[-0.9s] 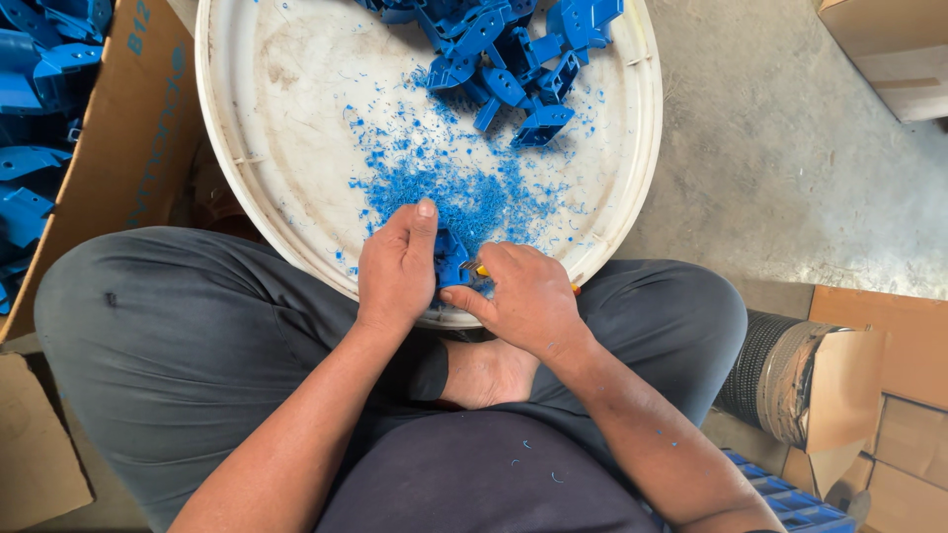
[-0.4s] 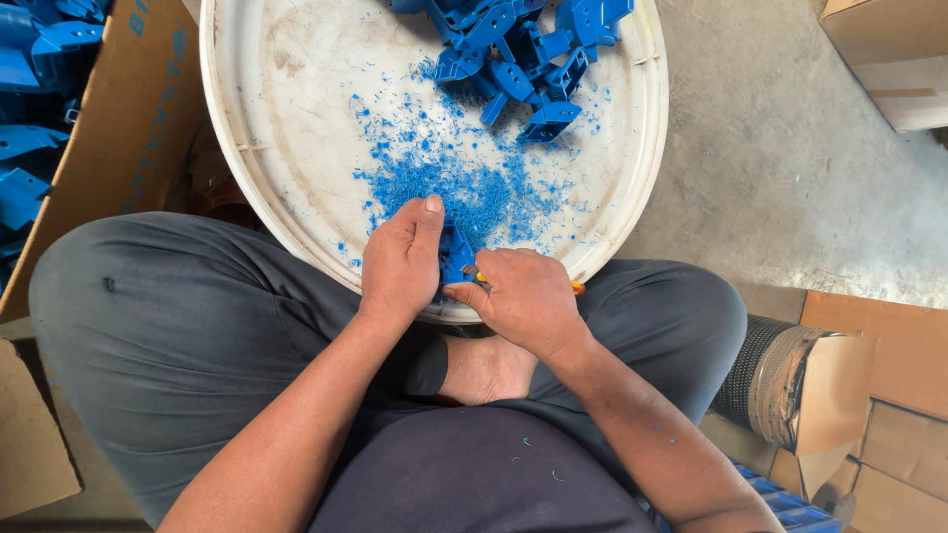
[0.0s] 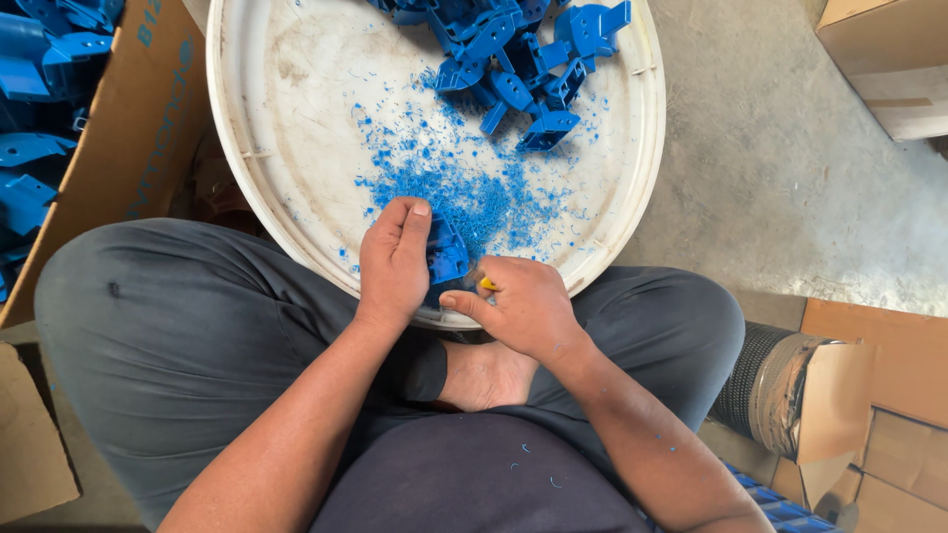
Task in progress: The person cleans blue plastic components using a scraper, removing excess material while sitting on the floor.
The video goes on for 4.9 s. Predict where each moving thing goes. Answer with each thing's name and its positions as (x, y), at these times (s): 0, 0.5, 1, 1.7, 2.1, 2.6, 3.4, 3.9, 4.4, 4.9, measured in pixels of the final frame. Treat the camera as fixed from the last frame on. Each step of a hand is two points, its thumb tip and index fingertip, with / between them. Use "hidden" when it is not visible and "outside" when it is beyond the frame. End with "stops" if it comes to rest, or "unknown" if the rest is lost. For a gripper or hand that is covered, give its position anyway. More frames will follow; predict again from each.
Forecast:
blue plastic component: (446, 252) (461, 258) (458, 266) (457, 274) (458, 274) (459, 273) (456, 259) stops
yellow-handled scraper: (487, 283) (511, 253) (493, 253) (491, 260) (490, 264) (486, 275) (484, 288) (494, 255) (491, 253) (486, 260)
left hand: (421, 204)/(432, 219) (458, 217)/(430, 226) (460, 223)/(450, 236) (464, 232)/(439, 246) (464, 232)/(439, 247) (464, 231)/(437, 245) (451, 216)/(438, 228) (442, 214)/(453, 235) (441, 213)/(452, 236) (447, 218)/(456, 242)
right hand: (443, 304)/(481, 290) (483, 255)/(491, 257) (448, 312)/(478, 253) (445, 319)/(486, 268) (443, 318)/(485, 272) (442, 310)/(493, 289) (444, 292)/(483, 294) (451, 276)/(485, 257) (450, 275)/(487, 261) (449, 278)/(486, 267)

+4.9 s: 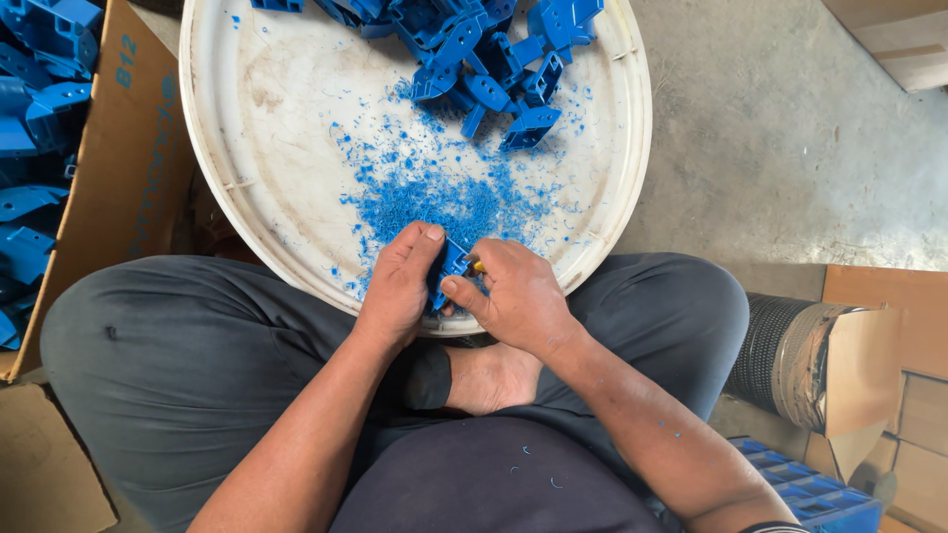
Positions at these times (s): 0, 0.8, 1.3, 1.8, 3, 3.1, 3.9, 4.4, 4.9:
yellow-handled scraper: (478, 266) (486, 259) (484, 262) (483, 270) (483, 277) (482, 278) (482, 268) (500, 263) (484, 266)
left hand: (435, 228)/(447, 251) (428, 235)/(444, 245) (433, 235)/(446, 247) (438, 236)/(447, 249) (429, 259)/(434, 260) (430, 259)/(434, 261) (435, 234)/(447, 251) (457, 241)/(451, 253) (443, 231)/(442, 254)
right hand: (442, 290)/(481, 272) (443, 290)/(490, 262) (445, 287)/(495, 269) (450, 284)/(494, 282) (441, 292)/(487, 293) (441, 292)/(487, 294) (437, 323)/(475, 269) (473, 264)/(486, 260) (436, 316)/(475, 265)

